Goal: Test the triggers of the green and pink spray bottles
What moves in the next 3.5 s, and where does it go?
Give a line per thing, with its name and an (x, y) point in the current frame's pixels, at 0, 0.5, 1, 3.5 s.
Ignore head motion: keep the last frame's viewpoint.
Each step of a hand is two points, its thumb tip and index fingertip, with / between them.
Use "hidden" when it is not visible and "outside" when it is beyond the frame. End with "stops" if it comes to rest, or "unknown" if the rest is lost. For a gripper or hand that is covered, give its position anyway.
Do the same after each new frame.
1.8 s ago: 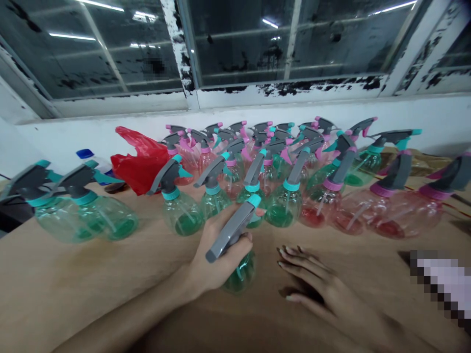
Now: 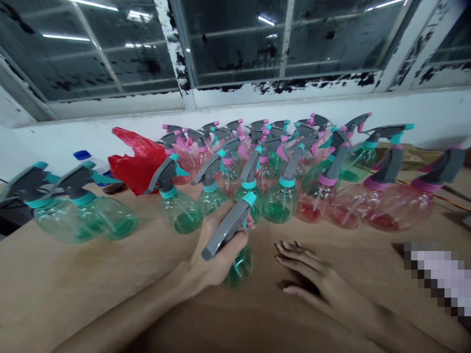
green spray bottle with grey and teal trigger: (235, 253) (236, 250) (237, 250) (138, 207)
green spray bottle with grey and teal trigger: (176, 201) (176, 201) (176, 201) (159, 223)
left hand: (243, 230)/(251, 226) (243, 230)/(256, 208) (254, 231)/(251, 210) (107, 231)/(96, 214)
right hand: (291, 289)/(277, 259) (291, 289)/(277, 259) (291, 289)/(277, 259) (134, 208)/(145, 206)

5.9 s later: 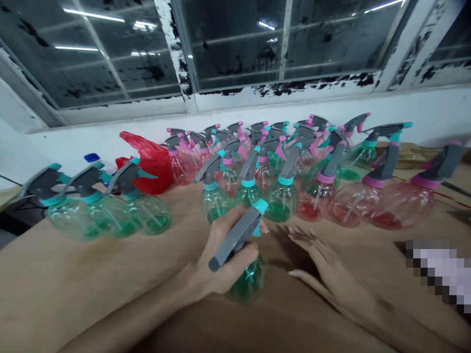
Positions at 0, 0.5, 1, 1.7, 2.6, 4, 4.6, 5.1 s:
left hand: (251, 242)/(260, 238) (251, 235)/(262, 212) (253, 243)/(274, 219) (255, 245)/(274, 224) unknown

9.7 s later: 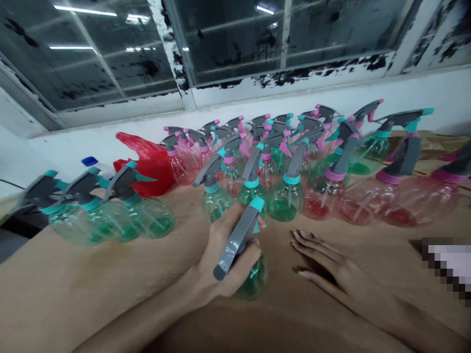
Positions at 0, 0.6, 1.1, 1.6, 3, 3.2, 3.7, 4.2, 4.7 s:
green spray bottle with grey and teal trigger: (247, 262) (246, 260) (248, 258) (229, 260) (178, 210) (179, 205) stops
green spray bottle with grey and teal trigger: (216, 197) (216, 197) (216, 197) (216, 197) (213, 203) (214, 203) (210, 227) (222, 279) (240, 264)
left hand: (253, 240)/(260, 229) (257, 236)/(267, 218) (269, 248)/(255, 220) (235, 260)/(232, 242) (181, 203)/(178, 192) (165, 220)/(154, 196) (189, 259)/(180, 223) (241, 261)/(246, 223) (249, 243)/(266, 222)
right hand: (304, 274)/(293, 244) (305, 274)/(292, 243) (303, 274)/(291, 243) (284, 245)/(274, 230) (205, 207)/(223, 193) (205, 206)/(222, 192) (202, 233)/(214, 207) (214, 308)/(222, 259) (299, 298)/(284, 248)

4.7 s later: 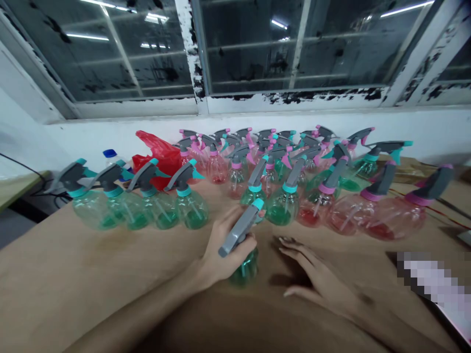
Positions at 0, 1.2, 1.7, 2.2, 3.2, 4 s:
right hand: (287, 291)/(278, 248) (294, 272)/(287, 243) stops

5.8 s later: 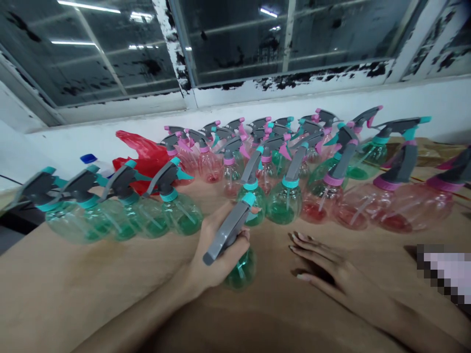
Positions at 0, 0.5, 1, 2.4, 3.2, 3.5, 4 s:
left hand: (244, 233)/(256, 218) (242, 234)/(255, 214) (246, 235)/(253, 227) (245, 235)/(259, 216) (246, 234)/(257, 219) (246, 235)/(256, 226) (244, 235)/(252, 228)

